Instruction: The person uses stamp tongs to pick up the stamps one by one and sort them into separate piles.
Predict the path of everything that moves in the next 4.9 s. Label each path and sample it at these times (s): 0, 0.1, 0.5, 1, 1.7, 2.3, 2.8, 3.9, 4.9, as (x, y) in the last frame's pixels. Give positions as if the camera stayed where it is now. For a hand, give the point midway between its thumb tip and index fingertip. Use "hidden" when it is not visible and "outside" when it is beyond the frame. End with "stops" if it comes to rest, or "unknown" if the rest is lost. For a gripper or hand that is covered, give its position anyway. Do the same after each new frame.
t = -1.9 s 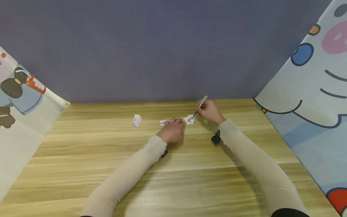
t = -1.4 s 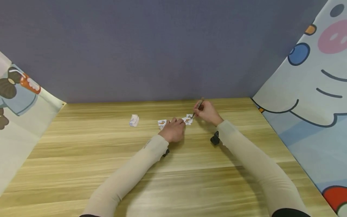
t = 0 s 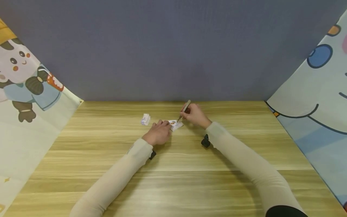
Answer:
metal stamp tongs: (184, 111) (183, 112) (182, 111) (180, 111) (192, 104) (200, 105) (204, 107) (196, 110) (188, 110)
white stamp with brown picture: (172, 122) (172, 122) (173, 121) (172, 121) (183, 115) (190, 116) (197, 120) stops
left hand: (173, 130) (174, 130) (174, 131) (174, 131) (176, 129) (184, 127) (197, 129) (180, 130) (177, 133)
right hand: (182, 114) (181, 114) (179, 113) (178, 113) (189, 107) (197, 107) (203, 111) (194, 112) (187, 110)

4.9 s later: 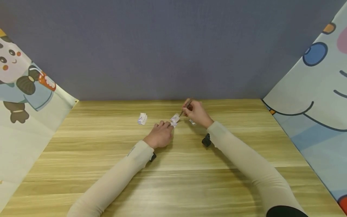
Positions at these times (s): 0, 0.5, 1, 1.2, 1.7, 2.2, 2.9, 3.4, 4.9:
metal stamp tongs: (185, 108) (177, 102) (158, 103) (151, 106) (147, 106) (148, 108) (169, 109) (180, 111) (181, 109)
pale pink stamp: (175, 119) (167, 114) (150, 116) (145, 118) (142, 117) stops
left hand: (174, 132) (161, 125) (144, 120) (141, 123) (142, 127) (141, 129) (161, 129) (168, 133) (174, 134)
right hand: (184, 109) (175, 104) (156, 104) (150, 106) (145, 108) (146, 110) (167, 110) (178, 113) (180, 111)

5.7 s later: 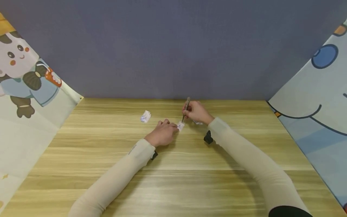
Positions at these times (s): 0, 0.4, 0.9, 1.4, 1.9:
metal stamp tongs: (185, 110) (185, 109) (174, 100) (158, 99) (153, 106)
pale pink stamp: (181, 126) (179, 124) (165, 115) (149, 114) (146, 117)
left hand: (177, 134) (176, 133) (158, 122) (145, 119) (145, 126)
right hand: (184, 113) (184, 110) (172, 101) (156, 99) (150, 106)

